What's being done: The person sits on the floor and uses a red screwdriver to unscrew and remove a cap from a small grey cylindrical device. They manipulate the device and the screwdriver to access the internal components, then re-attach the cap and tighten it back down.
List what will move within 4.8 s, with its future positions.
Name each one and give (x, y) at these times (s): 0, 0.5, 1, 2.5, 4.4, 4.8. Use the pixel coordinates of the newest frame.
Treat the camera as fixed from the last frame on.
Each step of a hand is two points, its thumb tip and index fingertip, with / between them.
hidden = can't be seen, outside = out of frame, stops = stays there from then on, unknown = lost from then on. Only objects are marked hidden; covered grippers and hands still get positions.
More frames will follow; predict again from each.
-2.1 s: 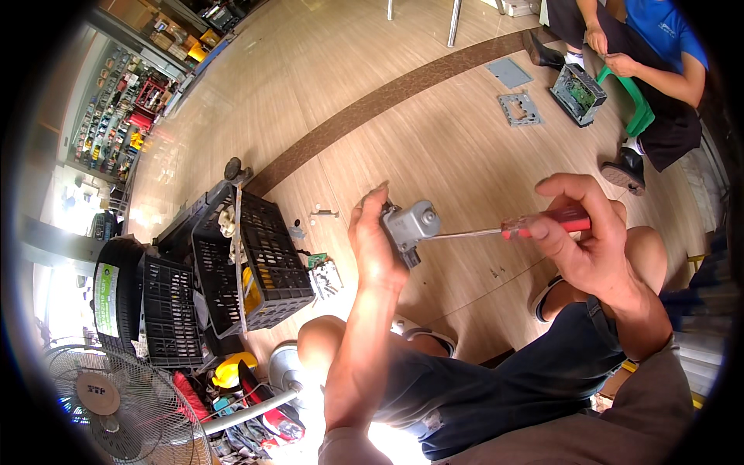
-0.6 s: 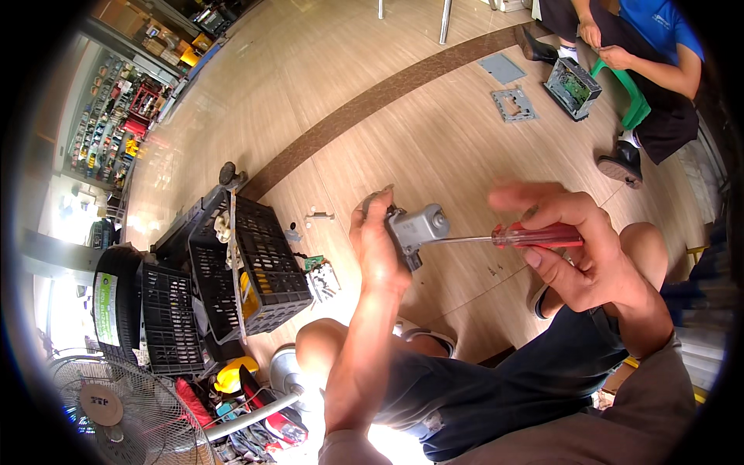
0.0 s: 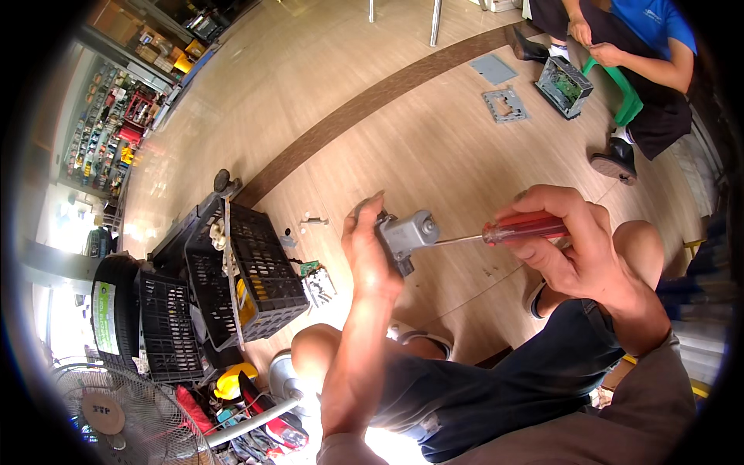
grey motor with black gear housing: (405, 237) (407, 236) (399, 239) (404, 240) (347, 244) (351, 261)
left hand: (376, 197)/(376, 201) (378, 197)/(377, 202) (369, 199)/(371, 209) (376, 201)/(376, 211) (301, 251)/(293, 247) (299, 266)/(301, 257)
right hand: (518, 245)/(517, 210) (512, 252)/(520, 225) (507, 256)/(509, 233) (499, 260)/(511, 226) unknown

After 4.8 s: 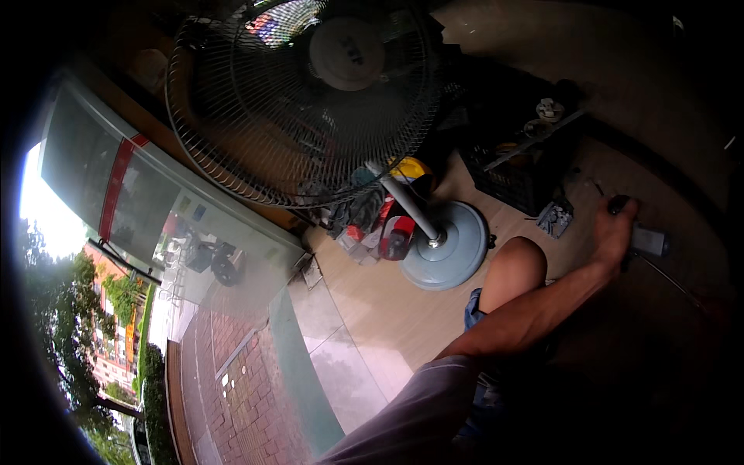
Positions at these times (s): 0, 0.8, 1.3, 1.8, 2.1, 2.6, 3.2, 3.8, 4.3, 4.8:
grey motor with black gear housing: (643, 239) (652, 271) (651, 241) (642, 260) (635, 237) (634, 244) (657, 257) (676, 273) (679, 259) (675, 262)
red-handled screwdriver: hidden (694, 324) hidden (640, 375) hidden hidden hidden hidden hidden hidden
small metal screw: hidden hidden hidden hidden hidden hidden hidden (700, 271) (691, 255) (690, 251)
left hand: (629, 202)/(622, 200) (664, 230)/(655, 227) (662, 207)/(660, 214) (655, 219)/(651, 215) (643, 193)/(634, 187) (642, 209)/(633, 202) (665, 240)/(643, 200) (684, 262)/(684, 255) (683, 275)/(685, 265) (678, 282)/(682, 267)

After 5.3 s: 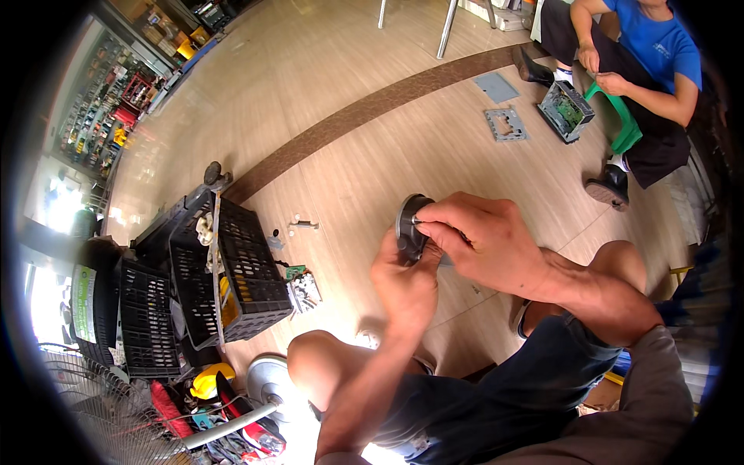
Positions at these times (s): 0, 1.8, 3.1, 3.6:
grey motor with black gear housing: (413, 229) (409, 231) (387, 234) (390, 233)
left hand: (437, 238)/(422, 217) (431, 241)/(417, 215) (410, 231)/(404, 224) (408, 235)/(405, 216)
right hand: (428, 228)/(425, 217) (425, 231)/(425, 219) (403, 230)/(413, 222) (399, 223)/(411, 220)

